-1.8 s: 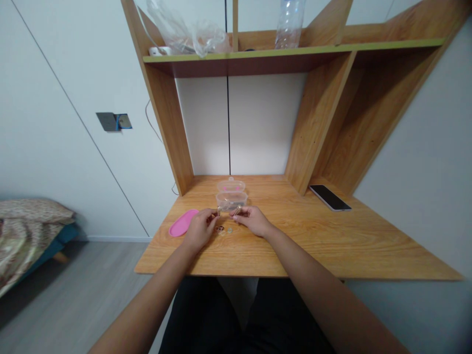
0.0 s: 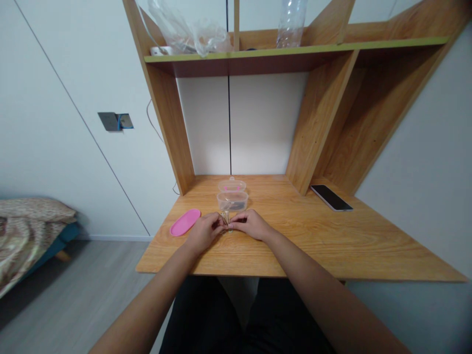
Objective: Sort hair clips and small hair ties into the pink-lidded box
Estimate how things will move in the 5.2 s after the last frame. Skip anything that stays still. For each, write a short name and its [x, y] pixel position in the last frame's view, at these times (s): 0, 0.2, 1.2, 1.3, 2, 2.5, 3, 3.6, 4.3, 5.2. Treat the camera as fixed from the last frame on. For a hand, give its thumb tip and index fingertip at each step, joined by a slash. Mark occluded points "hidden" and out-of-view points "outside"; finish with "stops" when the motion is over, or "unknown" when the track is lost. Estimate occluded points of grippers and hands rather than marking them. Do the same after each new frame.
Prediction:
metal hair clip: [225, 218] [226, 219] [238, 192] [238, 193] [234, 202] stops
metal hair clip: [228, 216] [229, 218] [241, 192] [240, 193] [236, 202] stops
left hand: [226, 226]/[221, 229] [226, 227]/[220, 229] [218, 222]/[218, 224] [217, 222]/[219, 223] [214, 220]/[216, 220] [215, 228]/[221, 225] [222, 228]/[226, 226] [219, 229]/[228, 227] [219, 228]/[226, 230] [226, 228]/[226, 230]
right hand: [227, 227]/[226, 226] [227, 227]/[229, 228] [244, 196]/[243, 195] [243, 196]/[242, 195] [242, 197]/[240, 194] [228, 231]/[226, 227] [230, 224]/[228, 223] [234, 224]/[227, 223] [230, 228]/[230, 226] [229, 225]/[231, 226]

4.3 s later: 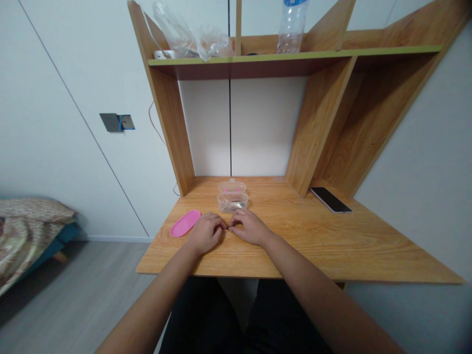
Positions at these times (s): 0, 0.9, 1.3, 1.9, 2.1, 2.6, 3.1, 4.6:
pink oval tray: [185, 223] [185, 223] [185, 223] [183, 224] [182, 224] [218, 212] [232, 193] [232, 197]
left hand: [219, 229]/[226, 231] [226, 229]/[226, 231] [223, 226]/[223, 229] [202, 219]/[197, 214] [200, 217]/[197, 211] [224, 220]/[222, 209] [218, 218]/[216, 199] [225, 208]/[223, 195]
right hand: [230, 229]/[231, 227] [230, 226]/[231, 227] [236, 218]/[236, 220] [235, 220]/[233, 223] [235, 220]/[233, 223] [231, 218]/[226, 217] [246, 201]/[243, 198] [242, 204]/[240, 195]

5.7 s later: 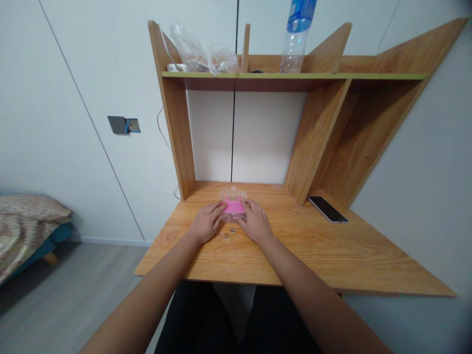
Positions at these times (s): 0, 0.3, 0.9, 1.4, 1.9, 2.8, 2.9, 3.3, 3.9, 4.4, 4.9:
left hand: [222, 216]/[228, 205] [220, 216]/[226, 203] [227, 239]/[222, 236] [222, 233]/[222, 236] [227, 239]/[227, 234] [223, 231]/[223, 234] [223, 232]/[223, 234] [226, 229]/[225, 229] [228, 233]/[223, 230] [227, 233]/[220, 230] [225, 230]/[221, 226]
right hand: [235, 217]/[240, 200] [237, 216]/[242, 198] [235, 231]/[231, 227] [233, 231]/[233, 230] [234, 228]/[233, 229] [232, 233]/[231, 231] [232, 233]/[232, 231] [231, 231]/[231, 230] [230, 231]/[226, 229] [227, 234]/[223, 227] [231, 229]/[228, 226]

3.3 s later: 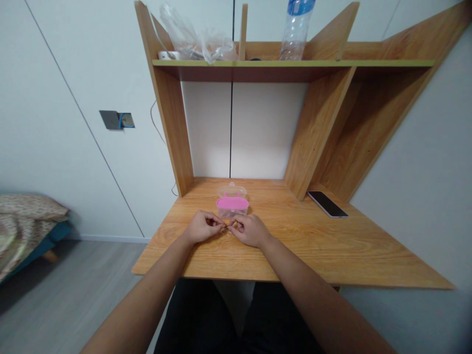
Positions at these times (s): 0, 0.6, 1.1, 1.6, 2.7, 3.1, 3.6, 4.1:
small black hair tie: [224, 228] [225, 227] [225, 227] [224, 226] [224, 226] [225, 227] [226, 229] [223, 240]
right hand: [230, 228]/[230, 226] [229, 228]/[225, 226] [226, 230]/[222, 224] [230, 226]/[226, 223] [225, 230]/[222, 225] [228, 227]/[222, 223] [226, 228]/[221, 223] [228, 227]/[225, 223]

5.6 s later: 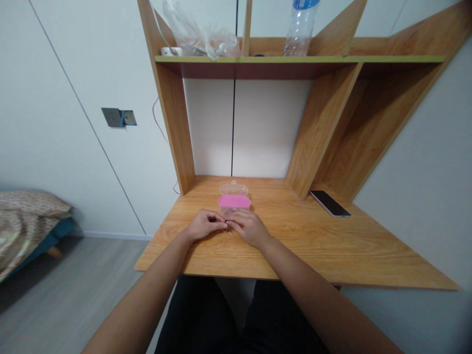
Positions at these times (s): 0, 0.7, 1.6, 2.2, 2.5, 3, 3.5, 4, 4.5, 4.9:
small black hair tie: [226, 222] [241, 203] [245, 204] stops
left hand: [228, 226]/[227, 226] [217, 207]/[215, 212] [213, 206]/[212, 210] [213, 206]/[212, 211] [214, 209]/[215, 214] [223, 230]/[226, 230] [225, 228]/[225, 229] [227, 225]/[225, 224] stops
right hand: [228, 223]/[224, 222] [244, 205]/[242, 204] [246, 202]/[246, 203] [250, 206]/[244, 201] [250, 207]/[244, 199] [237, 226]/[230, 223] [233, 231]/[231, 230] [232, 233]/[229, 228] [234, 231]/[233, 231] [235, 228]/[235, 231]

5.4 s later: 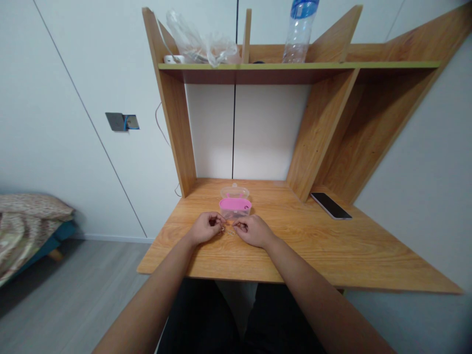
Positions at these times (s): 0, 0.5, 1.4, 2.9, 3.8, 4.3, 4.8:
left hand: [224, 227]/[225, 225] [218, 217]/[222, 217] [228, 225]/[226, 223] [223, 233]/[225, 233] [211, 222]/[218, 223] [220, 229]/[224, 226] [224, 228]/[224, 229]

